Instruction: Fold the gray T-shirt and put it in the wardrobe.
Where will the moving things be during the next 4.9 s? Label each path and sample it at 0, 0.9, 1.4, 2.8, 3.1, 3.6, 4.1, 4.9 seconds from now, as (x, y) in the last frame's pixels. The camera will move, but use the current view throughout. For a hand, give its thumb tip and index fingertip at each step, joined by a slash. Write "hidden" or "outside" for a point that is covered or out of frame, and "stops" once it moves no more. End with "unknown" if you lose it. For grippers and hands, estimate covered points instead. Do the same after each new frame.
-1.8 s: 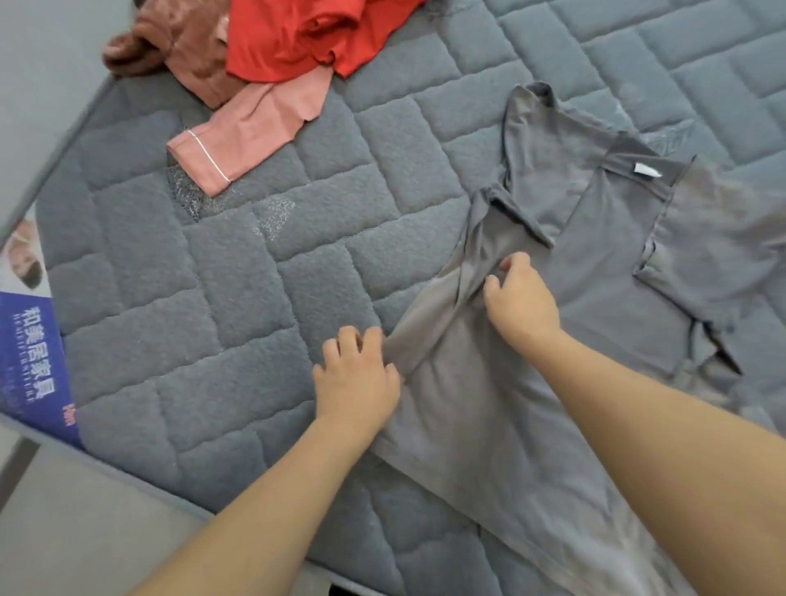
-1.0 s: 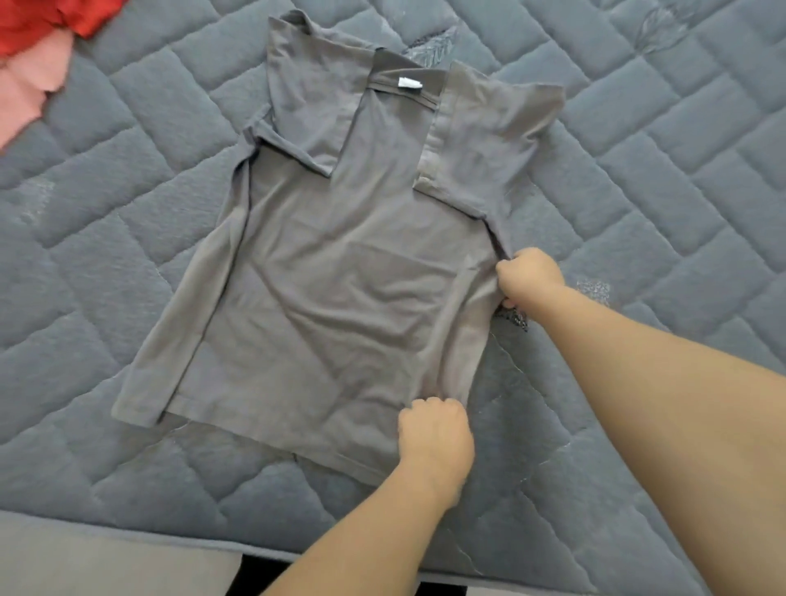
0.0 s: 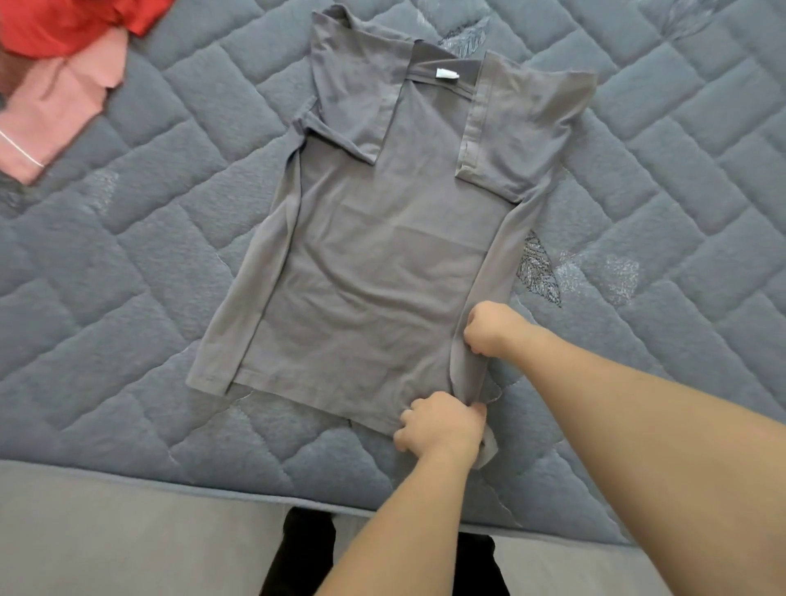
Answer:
gray T-shirt: (387, 240) (402, 226) (410, 199) (441, 135) (433, 142) (435, 145) (425, 155) (407, 196)
left hand: (474, 403)/(442, 413) (231, 333)/(211, 316) (267, 256)/(256, 235) (350, 22)/(351, 46) (315, 38)/(308, 62) (349, 37)/(312, 29) (382, 54)/(373, 46) (314, 315)/(332, 298)
right hand: (477, 332)/(474, 344) (420, 430)/(436, 434) (444, 348)/(446, 346) (524, 112)/(530, 104) (525, 111)/(531, 105) (525, 101)/(533, 90) (487, 114)/(511, 112) (499, 254)/(494, 246)

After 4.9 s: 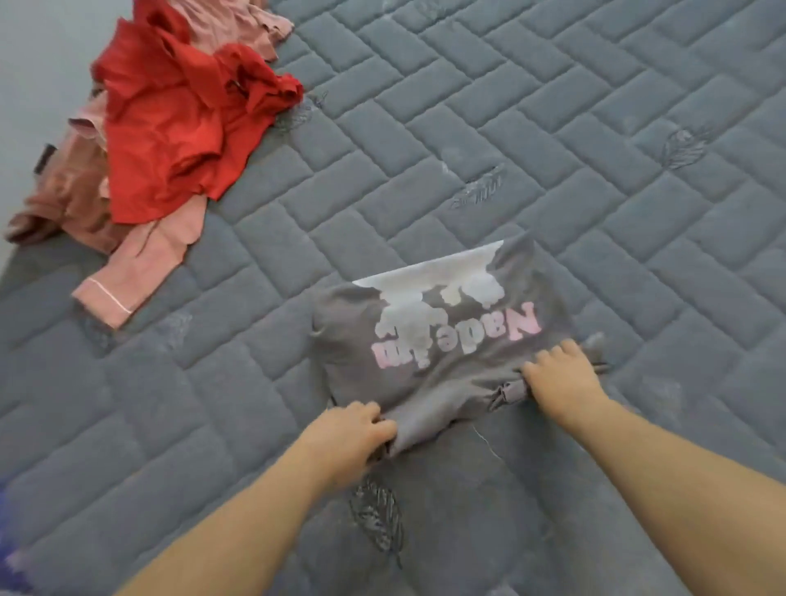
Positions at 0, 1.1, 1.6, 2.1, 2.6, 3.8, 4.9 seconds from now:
gray T-shirt: (445, 334) (490, 351) (504, 348) (523, 354) (675, 412) hidden hidden
left hand: (363, 457)/(379, 437) (375, 285)/(364, 268) (523, 254)/(506, 253) (532, 269)/(520, 264) (682, 340)/(683, 326) unknown
right hand: (536, 384)/(529, 376) (437, 420)/(435, 415) (564, 356)/(595, 352) (583, 394)/(578, 387) (769, 490)/(766, 476) unknown

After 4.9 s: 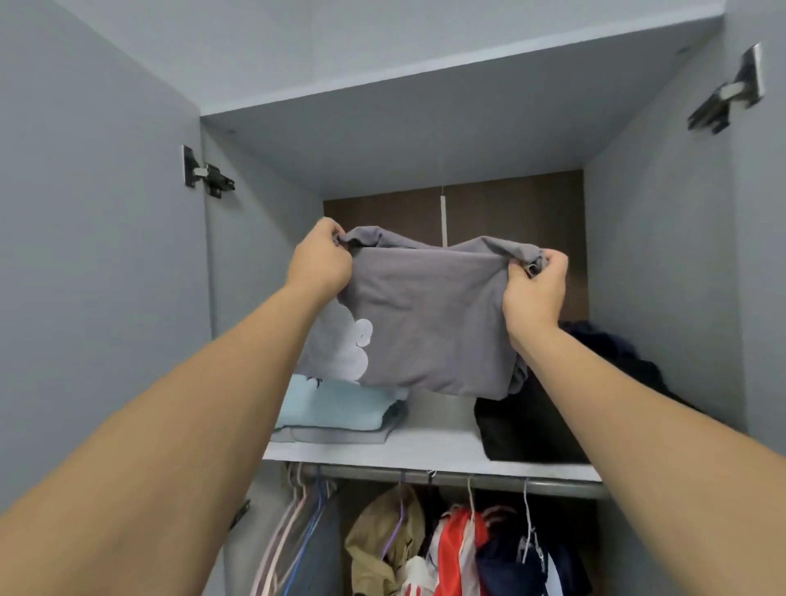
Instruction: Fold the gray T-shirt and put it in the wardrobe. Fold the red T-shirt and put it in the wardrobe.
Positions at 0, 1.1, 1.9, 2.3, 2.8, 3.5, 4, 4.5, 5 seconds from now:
gray T-shirt: (420, 313) (375, 341) (380, 334) (380, 334) (380, 334) hidden hidden hidden hidden
left hand: (333, 243)/(345, 240) (343, 325)/(336, 331) (369, 298)/(366, 285) (439, 282)/(435, 263) (575, 278)/(571, 243) unknown
right hand: (521, 259)/(532, 253) (401, 331)/(417, 328) (420, 308)/(433, 296) (491, 295)/(507, 273) (682, 291)/(708, 243) unknown

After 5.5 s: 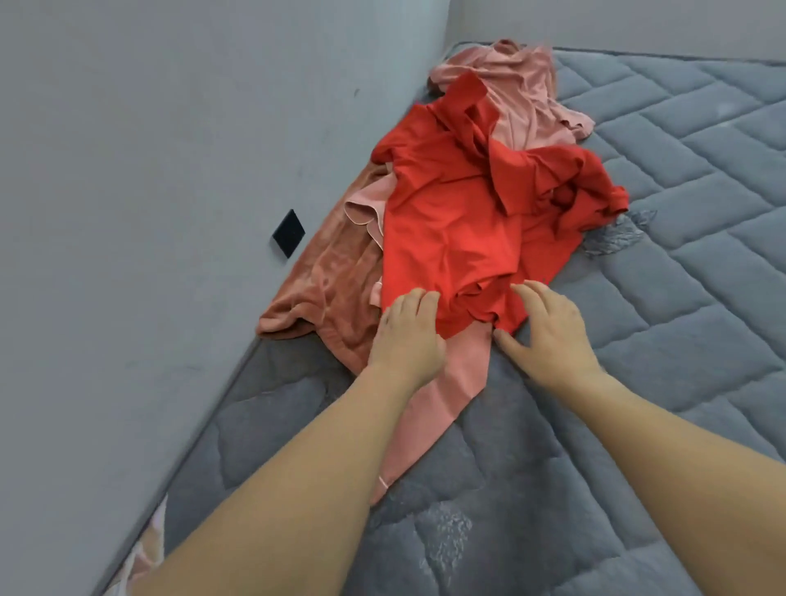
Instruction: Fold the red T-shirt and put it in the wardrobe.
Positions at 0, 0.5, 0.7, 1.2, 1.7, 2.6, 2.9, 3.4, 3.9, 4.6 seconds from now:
red polo T-shirt: (479, 209) (477, 210) (476, 210) (476, 235) (524, 364) outside outside outside outside outside
left hand: (428, 339)/(429, 299) (438, 345)/(436, 302) (433, 339)/(439, 301) (436, 329)/(437, 301) (467, 501)/(472, 495) outside outside/(615, 543) (684, 512)/(655, 444) (665, 511)/(650, 443) (689, 433)/(633, 415)
right hand: (497, 337)/(511, 300) (498, 333)/(503, 305) (501, 333)/(505, 306) (508, 322)/(505, 303) (643, 538)/(660, 551) outside outside outside outside outside

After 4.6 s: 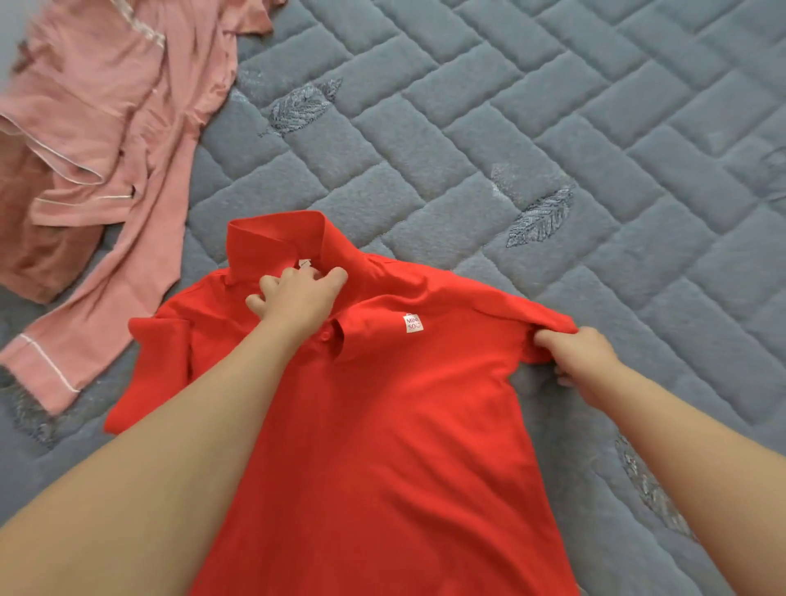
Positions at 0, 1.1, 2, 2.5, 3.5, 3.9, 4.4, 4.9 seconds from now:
red polo T-shirt: (368, 436) (375, 407) (324, 384) (332, 386) (334, 354) (349, 392) (334, 422) (333, 414)
left hand: (335, 273)/(314, 272) (333, 246)/(330, 229) (298, 217)/(277, 234) (278, 264)/(269, 226) (287, 266)/(278, 233) (281, 265)/(262, 225) (296, 373)/(291, 322) (298, 374)/(292, 321)
right hand: (529, 335)/(543, 343) (549, 279)/(561, 253) (410, 308)/(425, 267) (413, 307)/(427, 267) (343, 237)/(345, 202) (346, 235)/(346, 220) (335, 347)/(337, 303) (343, 346)/(343, 299)

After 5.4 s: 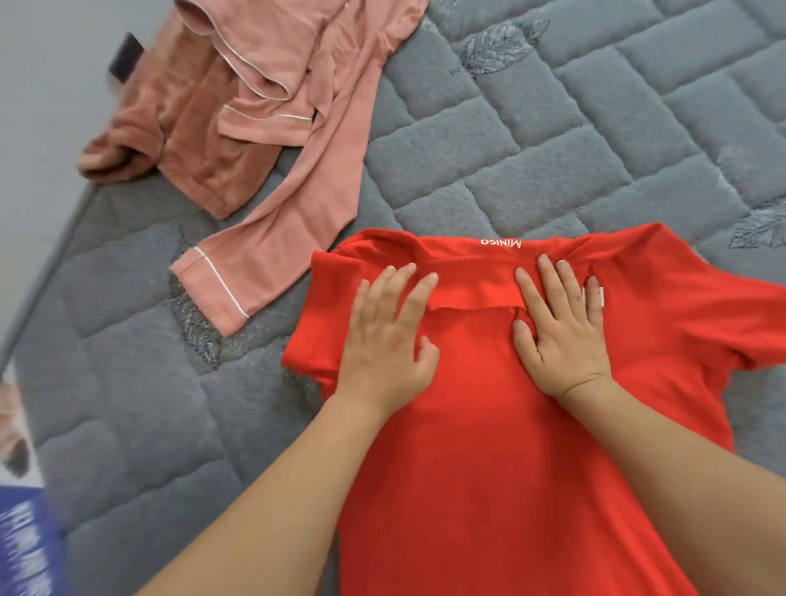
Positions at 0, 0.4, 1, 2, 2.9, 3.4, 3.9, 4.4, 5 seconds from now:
red polo T-shirt: (485, 418) (487, 439) (488, 431) (525, 410) (572, 438) (529, 433) (524, 445) (528, 483) (536, 517)
left hand: (425, 340)/(422, 275) (343, 324)/(297, 321) (313, 321)/(272, 337) (473, 293)/(453, 245) (497, 307)/(459, 263) (497, 309)/(460, 262) (495, 316)/(466, 265) (516, 479)/(481, 417) outside
right hand: (521, 319)/(525, 271) (475, 352)/(479, 301) (480, 353)/(479, 302) (548, 320)/(588, 295) (747, 288)/(755, 285) (572, 376)/(599, 377) (558, 422)/(584, 368) (556, 538)/(579, 475) outside

